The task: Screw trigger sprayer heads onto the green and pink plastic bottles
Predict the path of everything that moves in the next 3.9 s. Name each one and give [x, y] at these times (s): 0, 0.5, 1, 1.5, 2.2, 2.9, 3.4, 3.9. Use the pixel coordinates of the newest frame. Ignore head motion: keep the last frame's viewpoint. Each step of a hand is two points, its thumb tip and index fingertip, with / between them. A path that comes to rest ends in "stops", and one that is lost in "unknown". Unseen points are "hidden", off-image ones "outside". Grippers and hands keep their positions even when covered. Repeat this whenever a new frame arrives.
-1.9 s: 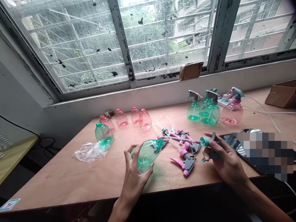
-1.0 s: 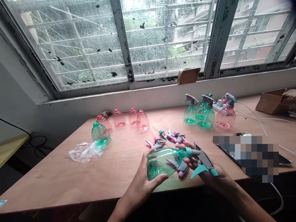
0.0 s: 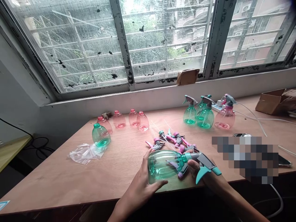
teal and grey trigger sprayer: [203, 162] [204, 157] stops
left hand: [166, 181]/[152, 147] [160, 172]/[154, 150] [164, 178]/[155, 151] [165, 184]/[153, 149] [164, 179]/[156, 152] [168, 195]/[155, 152] [167, 192]/[156, 151] [166, 187]/[152, 148]
right hand: [188, 158]/[186, 163] [185, 156]/[192, 166] [186, 155]/[194, 168] [187, 155]/[194, 170] [188, 154]/[195, 169] [189, 155]/[193, 173] [188, 156]/[194, 173] [185, 156]/[191, 172]

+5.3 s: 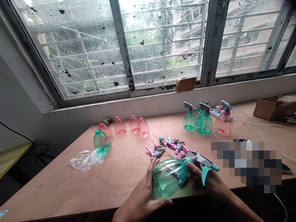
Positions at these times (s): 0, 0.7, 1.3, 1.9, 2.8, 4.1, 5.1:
left hand: [169, 201]/[155, 159] [171, 203]/[159, 158] [166, 194]/[158, 160] [161, 184]/[157, 159] [159, 182]/[155, 159] [161, 187]/[153, 157] [167, 200]/[156, 159]

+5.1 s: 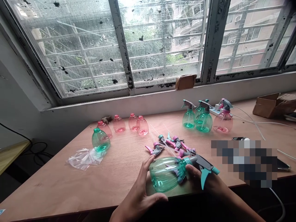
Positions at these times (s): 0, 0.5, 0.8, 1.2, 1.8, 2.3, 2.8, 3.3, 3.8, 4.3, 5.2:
green plastic bottle: [166, 174] [166, 174] [165, 174] [166, 174] [166, 174] [166, 174] [166, 174] [166, 174] [167, 174] [170, 173] [192, 125]
teal and grey trigger sprayer: [203, 163] [202, 163] [203, 163] [203, 163] [203, 163] [203, 163] [203, 163] [204, 163] [204, 163] [198, 133] [195, 112]
left hand: [166, 198]/[155, 158] [166, 197]/[157, 161] [166, 195]/[153, 157] [165, 192]/[156, 159] [165, 191]/[156, 159] [165, 191]/[156, 159] [165, 192]/[156, 159] [166, 196]/[157, 160] [167, 197]/[157, 160] [169, 201]/[156, 158] [166, 196]/[162, 164]
right hand: [186, 164]/[193, 179] [186, 165]/[192, 181] [186, 163]/[192, 180] [185, 165]/[192, 181] [186, 164]/[193, 181] [186, 165]/[193, 182] [186, 164]/[193, 182] [186, 165]/[192, 183] [186, 165]/[196, 186] unknown

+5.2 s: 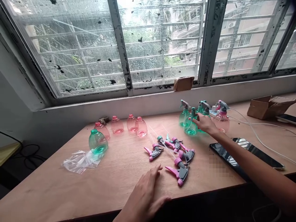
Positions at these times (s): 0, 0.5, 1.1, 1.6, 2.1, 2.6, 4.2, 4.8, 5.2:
green plastic bottle: [98, 142] [98, 142] [120, 151] [147, 169] [149, 168] [154, 166] [165, 172] stops
teal and grey trigger sprayer: [164, 142] [164, 142] [164, 142] [164, 140] [156, 129] [201, 162] hidden [205, 169] [205, 166]
left hand: [167, 199]/[162, 166] [123, 135]/[109, 127] [127, 152]/[113, 143] [154, 177]/[143, 155] [153, 178]/[138, 151] [156, 174]/[142, 154] [160, 183]/[151, 154] [164, 193]/[151, 155] [162, 195]/[151, 156]
right hand: [192, 118]/[195, 117] [186, 149]/[186, 142] [180, 156]/[175, 151] [167, 142]/[159, 138] [162, 134]/[149, 128] [185, 158]/[194, 149] unknown

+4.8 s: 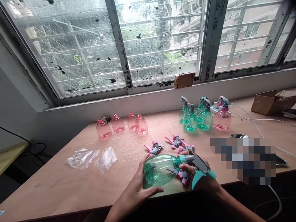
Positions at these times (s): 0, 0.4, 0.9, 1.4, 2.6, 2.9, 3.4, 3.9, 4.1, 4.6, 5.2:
green plastic bottle: [160, 171] [161, 170] [163, 168] [165, 166] [165, 169] [166, 171] stops
teal and grey trigger sprayer: [200, 165] [200, 163] [203, 160] [205, 156] [203, 155] stops
left hand: [162, 188]/[150, 152] [160, 190]/[150, 153] [164, 192]/[151, 151] [164, 193]/[152, 152] [155, 183]/[152, 156] [161, 195]/[153, 156] [154, 181]/[152, 160] [161, 189]/[150, 155] [161, 190]/[149, 156] [162, 189]/[150, 157] [162, 192]/[149, 158]
right hand: [177, 163]/[181, 162] [179, 160]/[183, 167] [182, 157]/[189, 172] [186, 154]/[190, 172] [185, 153]/[189, 167] [185, 153]/[190, 165] [184, 153]/[189, 165] [181, 155]/[188, 171] [182, 155]/[190, 172] [182, 154]/[191, 171] [182, 155]/[189, 170]

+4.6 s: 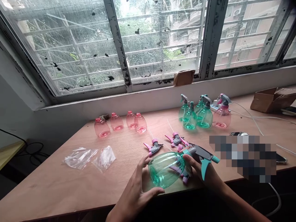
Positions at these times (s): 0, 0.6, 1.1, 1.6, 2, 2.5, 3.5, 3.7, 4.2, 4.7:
left hand: [162, 189]/[149, 155] [162, 192]/[148, 157] [150, 169]/[152, 157] [165, 197]/[154, 157] [161, 191]/[153, 157] [158, 185]/[152, 158] [165, 199]/[152, 156] [161, 190]/[151, 159] [165, 199]/[153, 155] [155, 182]/[150, 156]

